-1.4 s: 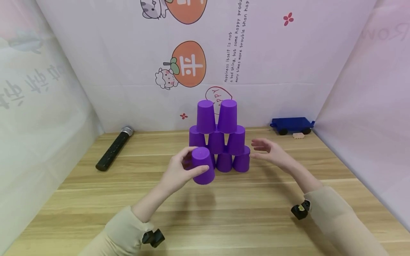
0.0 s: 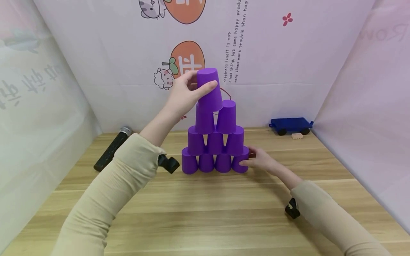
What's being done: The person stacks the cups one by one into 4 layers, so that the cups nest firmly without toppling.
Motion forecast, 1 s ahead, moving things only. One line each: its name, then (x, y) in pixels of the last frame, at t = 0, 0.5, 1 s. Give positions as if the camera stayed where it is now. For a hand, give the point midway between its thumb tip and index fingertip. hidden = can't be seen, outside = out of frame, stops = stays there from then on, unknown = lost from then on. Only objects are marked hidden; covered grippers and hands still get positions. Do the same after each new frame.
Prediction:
purple plastic cup: (209, 90) (216, 84) (217, 88)
left hand: (215, 79) (223, 74) (224, 78)

